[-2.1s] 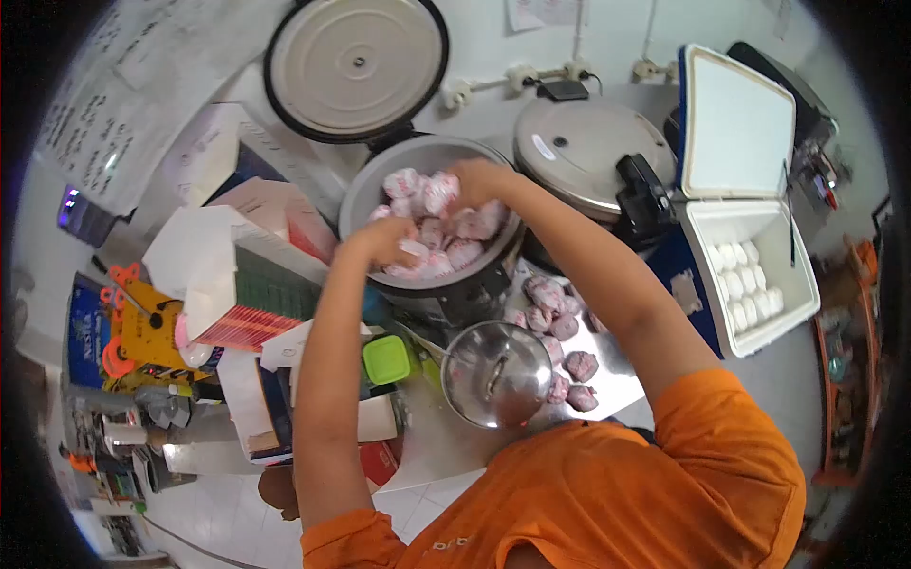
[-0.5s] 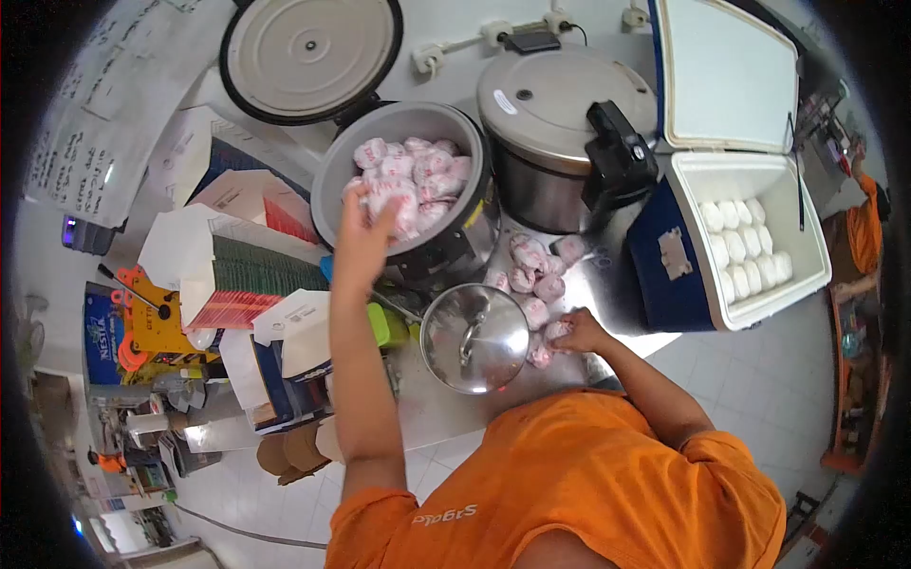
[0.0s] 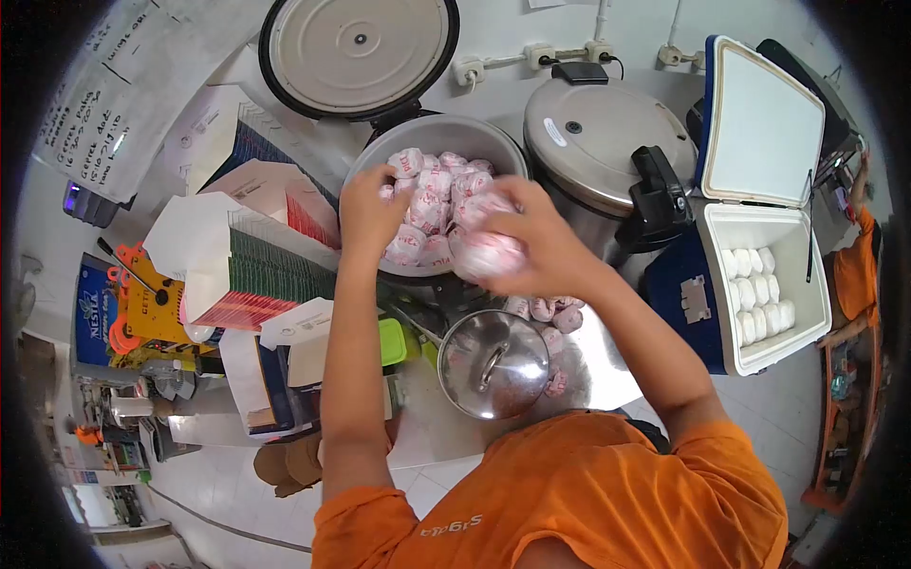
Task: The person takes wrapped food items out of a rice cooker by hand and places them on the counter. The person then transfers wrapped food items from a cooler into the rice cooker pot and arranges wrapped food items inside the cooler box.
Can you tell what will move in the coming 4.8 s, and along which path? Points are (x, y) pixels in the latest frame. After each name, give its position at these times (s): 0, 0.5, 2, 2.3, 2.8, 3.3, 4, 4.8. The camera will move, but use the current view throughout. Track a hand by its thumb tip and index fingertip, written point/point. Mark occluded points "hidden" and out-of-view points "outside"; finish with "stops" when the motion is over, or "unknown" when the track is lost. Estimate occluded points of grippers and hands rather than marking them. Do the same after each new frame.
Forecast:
red-printed wrapped rice portions: (487, 239) (480, 200) (492, 180) stops
red-printed wrapped rice portion: hidden hidden (531, 347) (402, 232) (383, 205) stops
red-printed wrapped rice portion: hidden hidden (541, 315) (444, 187) (444, 197) (444, 197) hidden hidden
red-printed wrapped rice portions: hidden hidden hidden hidden hidden (571, 302) (481, 271) (444, 248)
left hand: (410, 191)/(395, 177) (428, 278)/(411, 264) (567, 349)/(533, 314) (434, 235)/(413, 221) (386, 178)/(375, 170) (572, 391)/(572, 379) (520, 285)/(508, 251) (487, 254)/(472, 231)
right hand: (496, 281)/(489, 237) (483, 197)/(494, 184) (556, 346)/(556, 326) (448, 193)/(463, 161) (560, 290)/(566, 282) (580, 309)/(569, 292) (576, 267)/(580, 252) (464, 164)/(453, 139)

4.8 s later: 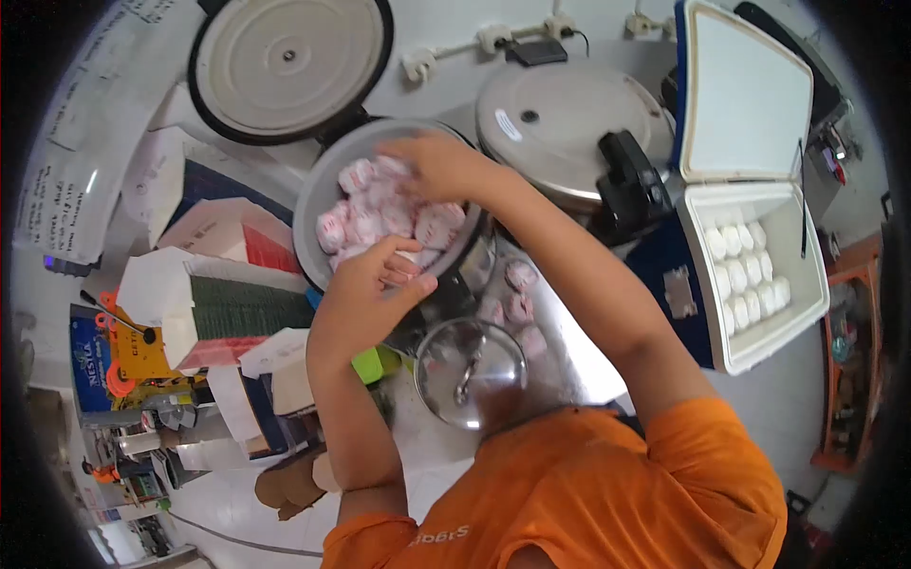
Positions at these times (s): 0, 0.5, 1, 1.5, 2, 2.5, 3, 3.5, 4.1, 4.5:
steel rice cooker lid with black latch: (289, 55) (289, 55) (289, 55) (289, 55) (289, 55) (289, 55) (289, 55) (291, 54) (281, 71) (333, 172)
red-printed wrapped rice portions: (531, 341) (535, 342) (571, 303) (333, 262) (326, 200) hidden hidden hidden hidden hidden
red-printed wrapped rice portion: hidden hidden hidden hidden hidden (459, 324) (516, 301) (384, 207) (327, 196) hidden
left hand: (429, 285)/(414, 258) (537, 316)/(538, 291) (552, 299)/(544, 285) (330, 247)/(345, 235) (322, 195)/(317, 196) (341, 335)/(330, 326) (239, 161)/(214, 154) outside outside (336, 266)/(322, 255)
right hand: (403, 180)/(390, 152) (529, 359)/(519, 338) (563, 320)/(561, 278) (517, 268)/(521, 256) (534, 323)/(514, 313) (500, 302)/(490, 291) (519, 317)/(502, 300) (395, 219)/(367, 185) (339, 209)/(327, 186) (501, 329)/(498, 307)

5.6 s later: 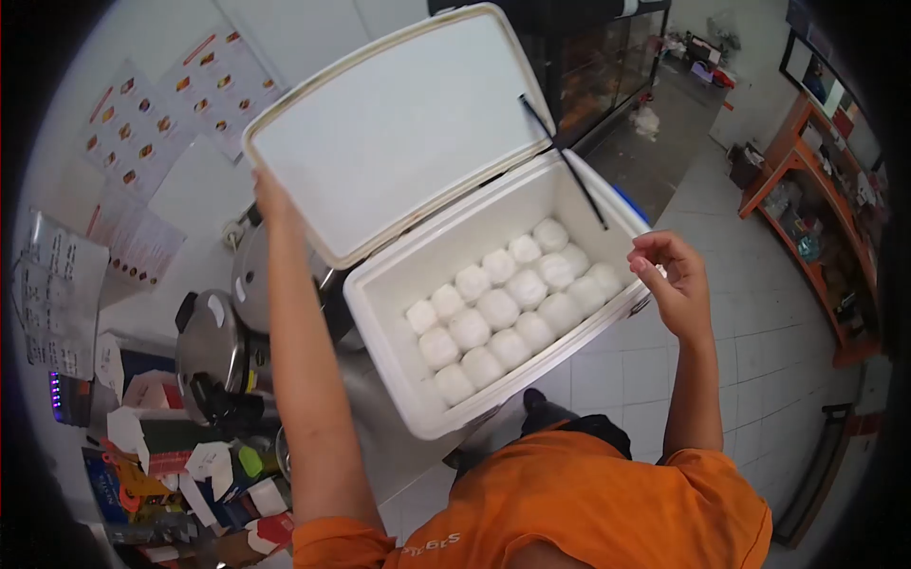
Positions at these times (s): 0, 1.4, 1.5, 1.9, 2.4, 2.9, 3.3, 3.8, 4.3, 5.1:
steel rice cooker lid with black latch: (256, 270) (206, 185) (203, 176) (201, 181) (200, 185) stops
blue and white cooler lid: (399, 131) (428, 312) stops
white wrapped rice portions: hidden (294, 280) (294, 280) (294, 280) (294, 280) (287, 282) (283, 299) (284, 293) (264, 401) (325, 402)
left hand: (260, 164)/(279, 158) (150, 157)/(146, 148) (130, 130)/(150, 138) unknown
right hand: (638, 264)/(639, 250) (388, 294)/(390, 268) (372, 304)/(373, 281) unknown

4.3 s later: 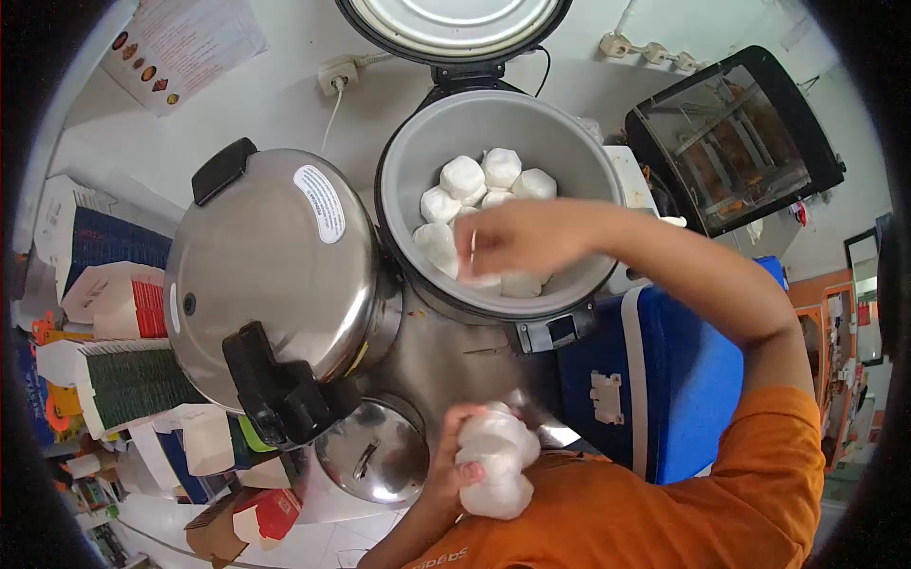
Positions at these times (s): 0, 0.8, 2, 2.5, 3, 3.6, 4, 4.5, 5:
white wrapped rice portions: (495, 459) (480, 414) (448, 382) (440, 380) (432, 377) (432, 377) (432, 377) (432, 377) hidden
white wrapped rice portions: hidden (489, 258) (491, 249) (486, 444) (462, 408) (459, 404) (459, 404) (459, 404) hidden
white wrapped rice portion: hidden hidden hidden hidden hidden (485, 464) (478, 421) (475, 420) (470, 417)
white wrapped rice portion: hidden hidden hidden hidden hidden hidden (474, 253) (501, 225) (427, 388)
left hand: (484, 472)/(481, 406) (456, 405)/(471, 390) (472, 383)/(436, 382) (499, 482)/(441, 419) (465, 412)/(464, 407) (502, 473)/(482, 429) (487, 426)/(465, 412) (483, 439)/(458, 413) (423, 385)/(422, 373)
right hand: (475, 291)/(474, 269) (498, 274)/(500, 249) (474, 279)/(449, 269) (512, 395)/(481, 364) (439, 249)/(427, 237) (465, 245)/(450, 244) (487, 270)/(465, 249) (512, 252)/(480, 233) (511, 254)/(484, 249)

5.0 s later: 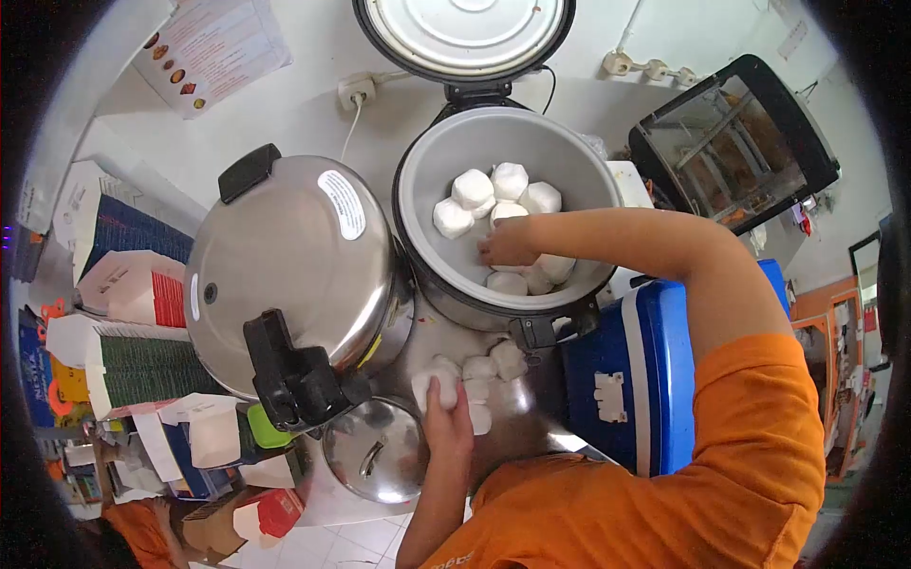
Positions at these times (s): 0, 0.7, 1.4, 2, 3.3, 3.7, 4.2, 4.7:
white wrapped rice portion: (507, 283) (507, 283) (502, 288) (403, 365) hidden hidden hidden hidden
white wrapped rice portion: hidden hidden hidden hidden (464, 226) (426, 408) hidden hidden
left hand: (432, 383)/(431, 373) (451, 378)/(446, 366) (444, 379)/(454, 369) (414, 382)/(396, 368) (449, 389)/(429, 362) (439, 415)/(407, 378) (460, 373)/(437, 356) (482, 421)/(450, 362)
right hand: (518, 262)/(493, 258) (568, 264)/(551, 258) (524, 297)/(501, 284) (477, 217)/(452, 189) (467, 250)/(454, 222) (550, 255)/(511, 247) (533, 275)/(522, 253) (502, 240)/(486, 217)

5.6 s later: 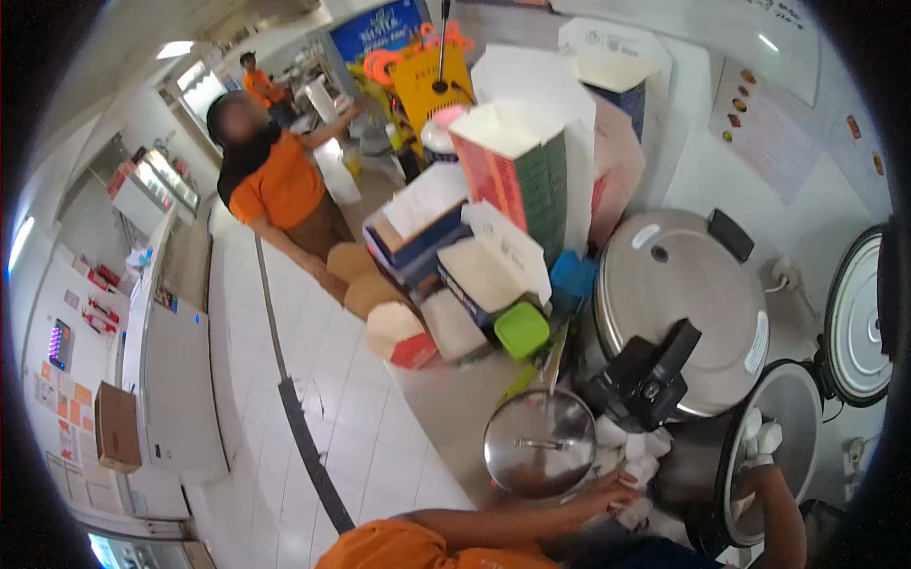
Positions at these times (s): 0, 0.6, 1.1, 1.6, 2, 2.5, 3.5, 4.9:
white wrapped rice portion: hidden (751, 493) (641, 495) (631, 467) (630, 469) hidden hidden hidden
white wrapped rice portion: hidden hidden hidden hidden (755, 473) (698, 501) hidden hidden
white wrapped rice portions: hidden hidden hidden hidden hidden hidden (756, 494) (689, 493)
left hand: (632, 489)/(633, 483) (643, 509)/(644, 504) (649, 484)/(653, 477) (642, 471)/(625, 458) (637, 482)/(617, 456) (693, 527)/(716, 467) (685, 527)/(696, 459) (675, 506)/(684, 471)
right hand: (733, 494)/(739, 467) (753, 496)/(757, 469) (744, 459)/(753, 431) (742, 504)/(739, 478) (726, 502)/(730, 482) (752, 458)/(755, 434) (771, 510)/(762, 469) (748, 442)/(761, 405)

